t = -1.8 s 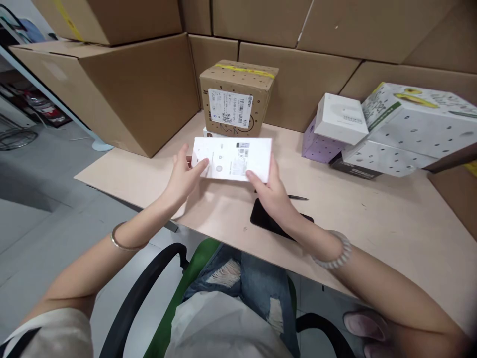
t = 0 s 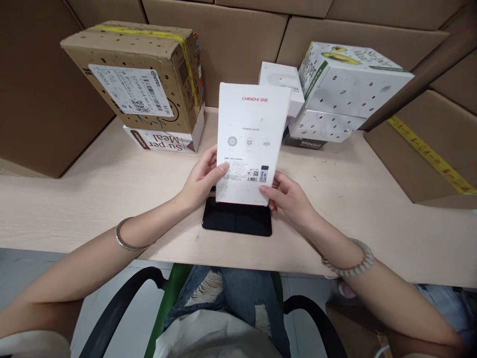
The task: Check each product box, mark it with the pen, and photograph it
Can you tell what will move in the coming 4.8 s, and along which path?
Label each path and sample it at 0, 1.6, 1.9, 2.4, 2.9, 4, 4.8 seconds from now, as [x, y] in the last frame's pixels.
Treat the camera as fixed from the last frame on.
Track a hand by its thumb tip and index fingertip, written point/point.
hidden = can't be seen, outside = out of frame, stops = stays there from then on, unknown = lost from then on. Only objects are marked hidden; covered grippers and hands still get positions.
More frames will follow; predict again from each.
white power bank box with red trim: [250, 144] [230, 167] [226, 163] [226, 164] [234, 170] [232, 154] [231, 145]
black pen: hidden hidden [254, 187] [264, 218] [293, 262] [254, 196] [232, 194]
left hand: [229, 162]/[230, 147] [220, 152]/[233, 158] [215, 150]/[229, 154] [211, 151]/[200, 142] [219, 155]/[224, 150] [209, 147]/[211, 134] [206, 136]/[209, 133]
right hand: [255, 185]/[253, 177] [260, 186]/[257, 163] [260, 191]/[256, 185] [279, 187]/[276, 192] [249, 204]/[253, 216] [278, 185]/[270, 185] [248, 225]/[241, 202]

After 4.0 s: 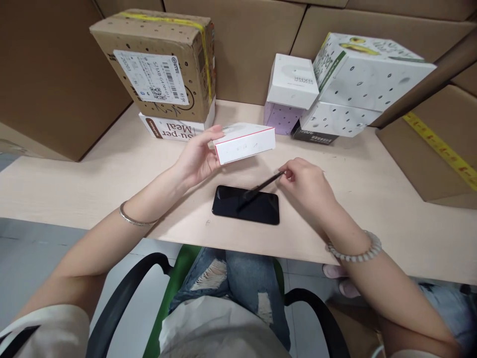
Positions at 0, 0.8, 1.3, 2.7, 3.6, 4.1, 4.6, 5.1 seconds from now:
white power bank box with red trim: [244, 142] [243, 134] [242, 136] [242, 139] [242, 143] [252, 125] [245, 119] [293, 63]
black smartphone: [246, 205] [247, 204] [285, 164] [278, 169] [245, 211] stops
black pen: [264, 185] [222, 179] stops
left hand: [223, 134]/[223, 124] [219, 125]/[221, 122] [223, 126]/[223, 122] [226, 130]/[226, 125] [227, 154]/[227, 137] [232, 150]/[224, 97] [222, 136]/[212, 91] [216, 133]/[222, 118]
right hand: [287, 176]/[278, 176] [256, 213]/[251, 190] [268, 188]/[299, 149] [266, 194]/[284, 156] [255, 193]/[239, 186] [244, 192]/[239, 186] [244, 182]/[228, 169] [295, 101]/[291, 72]

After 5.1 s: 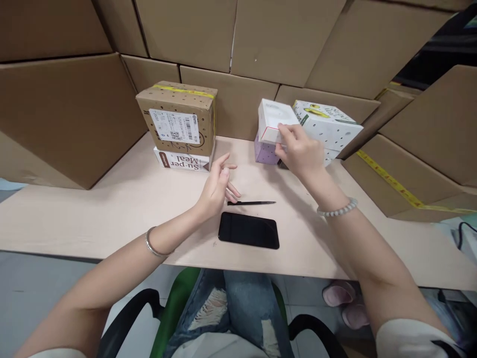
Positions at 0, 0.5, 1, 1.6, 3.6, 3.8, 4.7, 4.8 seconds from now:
brown dotted carton with yellow tape: [180, 117] [180, 117] [182, 117] [245, 138] [259, 153] [260, 160] [262, 156] [262, 156]
left hand: [230, 168]/[229, 154] [232, 172]/[233, 166] [173, 136]/[144, 120] [220, 177]/[204, 145] [236, 190]/[225, 144] [235, 210]/[231, 144] [249, 197]/[253, 170] [250, 197]/[253, 169]
right hand: [282, 144]/[276, 125] [268, 137]/[272, 114] [196, 144]/[206, 117] [291, 154]/[262, 143] [273, 193]/[268, 180] [268, 196]/[261, 185] [269, 201]/[263, 205] [266, 202]/[264, 205]

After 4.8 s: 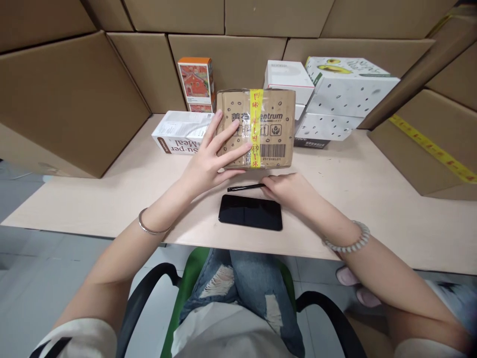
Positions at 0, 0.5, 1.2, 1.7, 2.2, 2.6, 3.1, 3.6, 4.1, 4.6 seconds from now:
black smartphone: [250, 213] [250, 213] [250, 213] [250, 213] [250, 213] [250, 213] [250, 213] [248, 215] [271, 176] [250, 81]
black pen: [248, 186] [359, 208] [305, 97] [290, 101] [319, 95] [260, 211] [244, 192] stops
brown dotted carton with yellow tape: [256, 129] [255, 128] [254, 131] [254, 132] [255, 131] [256, 127] [258, 130] [257, 130] [258, 122] [251, 151]
right hand: [269, 183]/[268, 187] [299, 183]/[285, 193] [227, 105]/[248, 104] [224, 109]/[235, 113] [239, 99]/[255, 103] [276, 190]/[267, 194] [263, 193]/[263, 193] [259, 231]/[247, 203] [277, 205]/[265, 155] [256, 140]/[254, 69]

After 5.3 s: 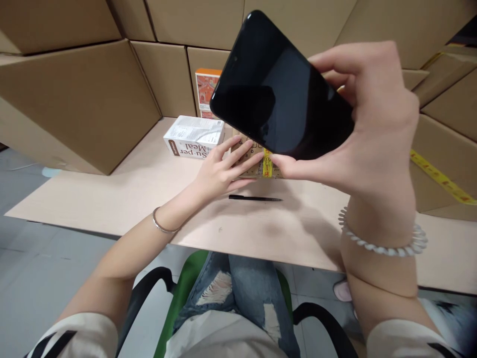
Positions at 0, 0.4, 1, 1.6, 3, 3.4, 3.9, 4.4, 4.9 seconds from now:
black smartphone: [280, 92] [285, 92] [261, 185] [248, 221] [252, 221] stops
black pen: [255, 198] [255, 198] [255, 198] [255, 198] [255, 198] [255, 198] [257, 198] [251, 191] [261, 153]
brown dotted carton with yellow tape: [261, 159] [261, 159] [269, 131] [268, 137] [356, 157] stops
white Super Meal box: [194, 137] [194, 137] [194, 137] [194, 137] [194, 137] [194, 137] [196, 137] [203, 143] [218, 150]
left hand: [253, 184]/[258, 158] [254, 183]/[261, 158] [252, 170]/[255, 152] [249, 176]/[256, 147] [257, 175]/[262, 163] [260, 179]/[264, 173] [224, 162]/[219, 136] [236, 166]/[234, 153] [199, 137]/[191, 130]
right hand: [276, 144]/[288, 84] [277, 144]/[293, 71] [269, 210]/[261, 164] [253, 240]/[248, 210] [317, 161]/[316, 139] [323, 156]/[319, 144] [262, 191]/[260, 187] [255, 193]/[252, 192] [252, 155]/[255, 166]

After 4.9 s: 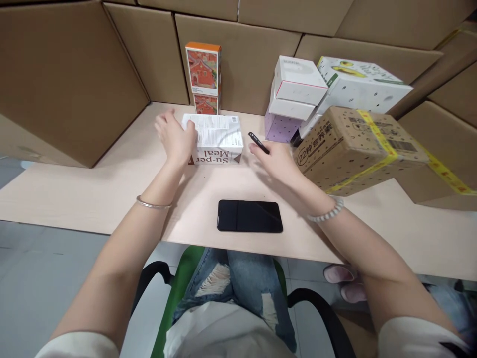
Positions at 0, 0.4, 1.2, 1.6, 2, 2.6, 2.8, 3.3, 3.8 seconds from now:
black pen: [260, 143] [252, 139] [287, 157] [275, 167] [262, 184] [258, 202] [259, 197] [295, 208] [329, 193]
white Super Meal box: [213, 139] [217, 139] [241, 134] [237, 139] [235, 146] [250, 158] [253, 156] [259, 145] [263, 160]
left hand: [191, 125]/[182, 116] [204, 130]/[200, 129] [215, 133]/[219, 101] [205, 142]/[213, 130] [207, 130]/[207, 129] unknown
right hand: [250, 145]/[252, 157] [241, 149]/[250, 160] [256, 170]/[263, 141] [251, 178]/[269, 144] [252, 176]/[256, 147] [249, 180]/[239, 160] [250, 175]/[243, 154] [271, 172]/[255, 157] [286, 183]/[276, 165]

